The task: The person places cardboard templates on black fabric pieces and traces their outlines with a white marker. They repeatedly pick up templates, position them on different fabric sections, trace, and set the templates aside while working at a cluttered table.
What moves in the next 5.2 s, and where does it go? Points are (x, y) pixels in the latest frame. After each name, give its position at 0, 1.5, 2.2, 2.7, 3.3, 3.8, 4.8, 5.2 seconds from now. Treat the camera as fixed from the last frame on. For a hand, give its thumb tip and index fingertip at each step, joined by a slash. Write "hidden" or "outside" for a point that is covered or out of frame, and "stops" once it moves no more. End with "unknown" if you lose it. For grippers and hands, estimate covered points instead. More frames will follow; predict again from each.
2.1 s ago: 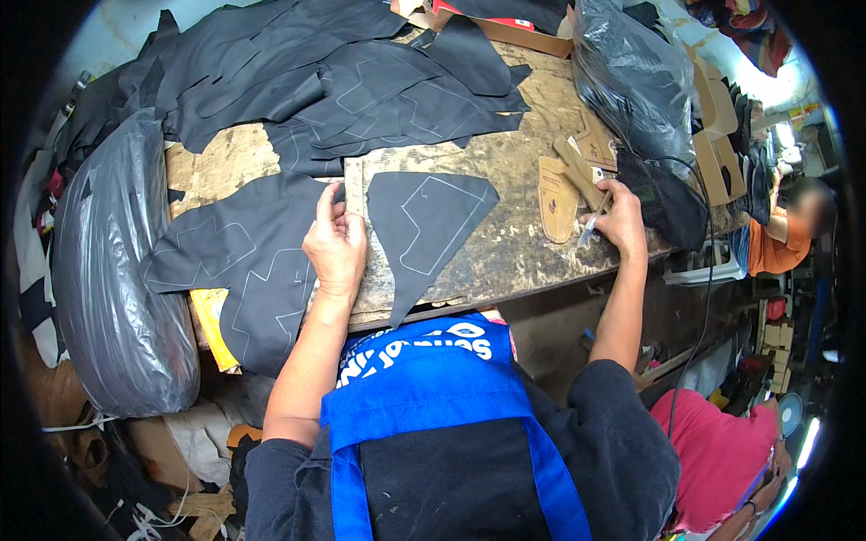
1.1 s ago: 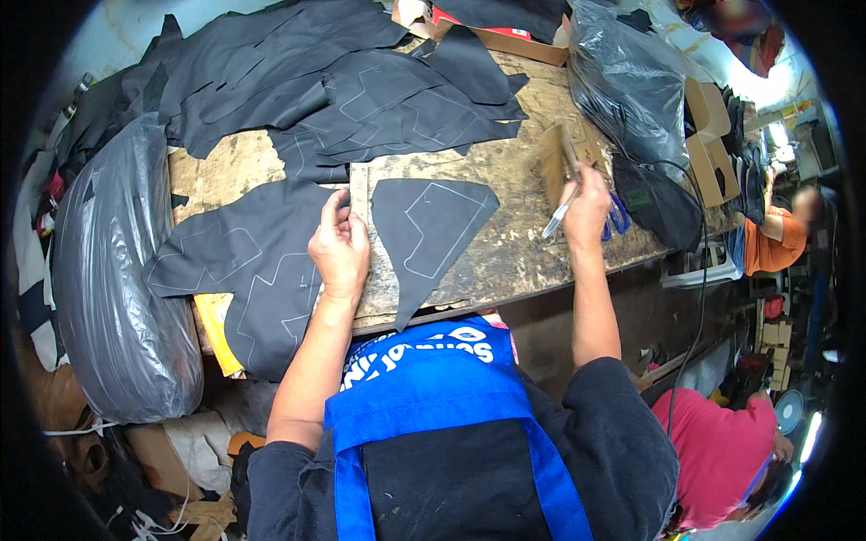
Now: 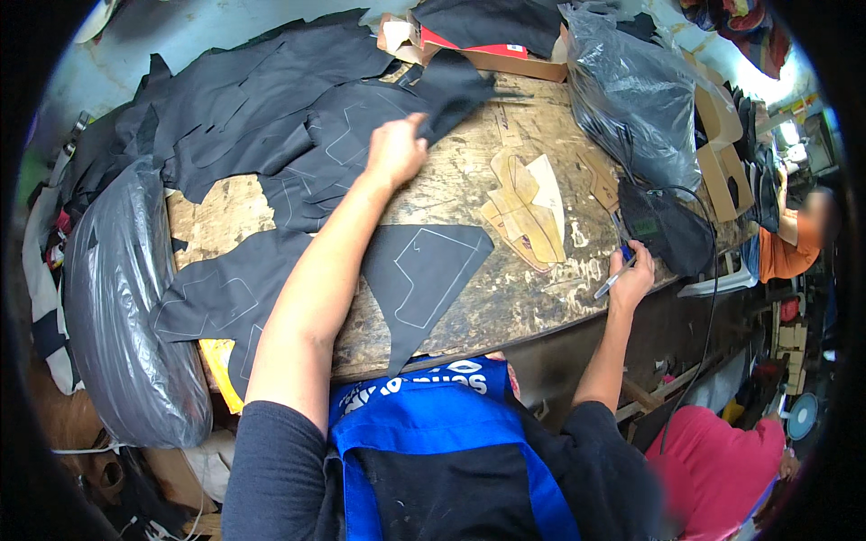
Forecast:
white marker pen: (613, 279) (452, 87) (565, 245) (492, 321) (556, 257) (518, 281) (531, 251) (533, 245)
blue-handled scissors: (625, 243) (622, 261) stops
small angular cardboard template: (507, 128) (471, 128) (459, 231) (388, 281) (547, 224) (517, 223) (539, 208) (537, 201)
rectangular cardboard template: hidden (473, 86) (512, 209) (545, 156) (545, 156) (545, 156) hidden hidden
triangular black fabric piece: (422, 275) (422, 275) (422, 275) (422, 275) (440, 276) (258, 321) stops
pointed black fabric piece: (420, 156) (420, 156) (420, 156) (420, 156) (420, 156) (420, 156) (414, 284) (414, 323)
stack of marked black fabric pieces: (399, 115) (392, 108) (381, 146) stops
left hand: (423, 138)/(419, 118) (398, 117)/(395, 113) (451, 248)/(447, 240) (377, 299)/(374, 288) (419, 306)/(419, 279) (263, 254)/(246, 244) (382, 309)/(374, 271) (368, 331)/(378, 274)
right hand: (621, 253)/(632, 244) (467, 116)/(482, 112) (506, 206)/(507, 196) (427, 288)/(427, 251) (545, 236)/(554, 207) (530, 235)/(535, 211) (541, 219)/(551, 199) (541, 213)/(550, 194)

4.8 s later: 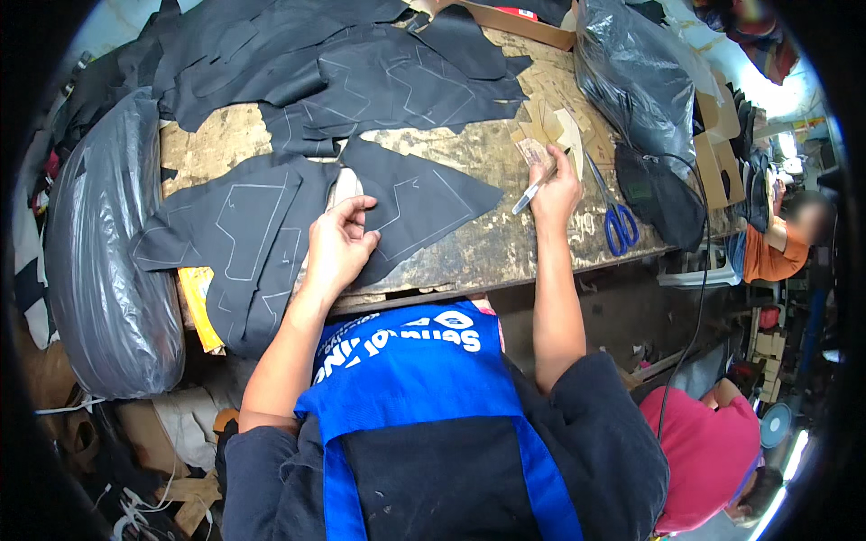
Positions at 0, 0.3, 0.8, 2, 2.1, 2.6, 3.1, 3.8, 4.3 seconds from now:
white marker pen: (526, 197) (529, 193) (516, 199) (579, 199) (579, 207) (563, 236) (521, 199) (570, 130) (484, 191)
small angular cardboard template: (536, 158) (535, 153) (518, 145) (529, 230) (533, 230) (503, 192) (477, 159) (514, 145) (514, 145)
pointed black fabric piece: (413, 203) (412, 236) (261, 218) stops
long black fabric piece with outlines: (413, 88) (413, 88) (413, 88) (434, 168) (427, 180) (413, 210) (415, 211) (415, 211) (435, 249)
left hand: (374, 239)/(369, 199) (358, 258)/(374, 198) (246, 224)/(220, 196) (372, 147)/(337, 117) (360, 191)/(316, 134) (360, 242)/(349, 214) (358, 239)/(334, 205) (346, 236)/(334, 209) (363, 304)/(377, 300)
right hand: (539, 166)/(549, 149) (539, 162)/(549, 145) (514, 149)/(524, 134) (523, 204)/(530, 209) (530, 207)/(537, 212) (511, 200)/(514, 173) (479, 167)/(492, 142) (565, 115)/(578, 104) (449, 152)/(443, 133)

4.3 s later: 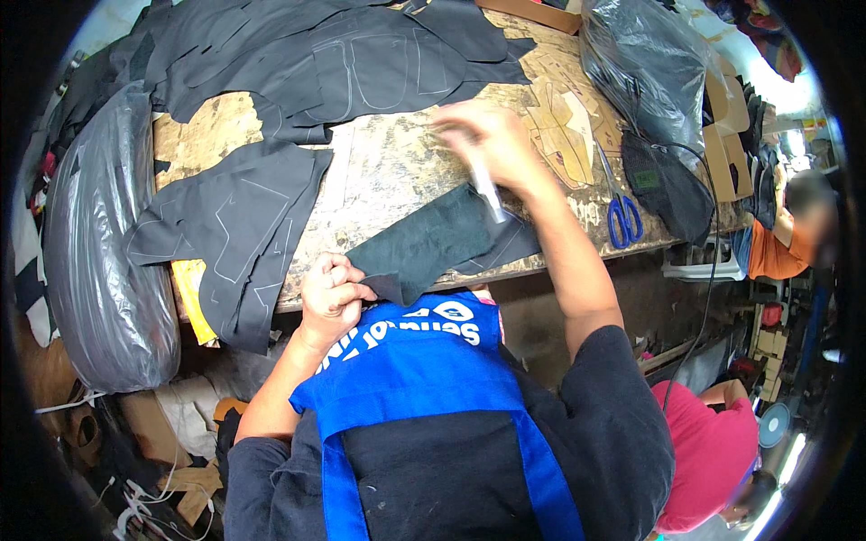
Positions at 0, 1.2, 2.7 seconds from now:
white marker pen: (483, 183) (552, 188) (455, 168)
narrow cardboard strip template: hidden (481, 115) (389, 176)
long black fabric piece with outlines: (430, 243) (396, 203) (409, 205)
left hand: (357, 299)/(371, 295) (312, 216)/(292, 190) (408, 228)/(387, 162)
right hand: (446, 142)/(440, 122) (506, 131)/(505, 116) (403, 200)/(407, 198)

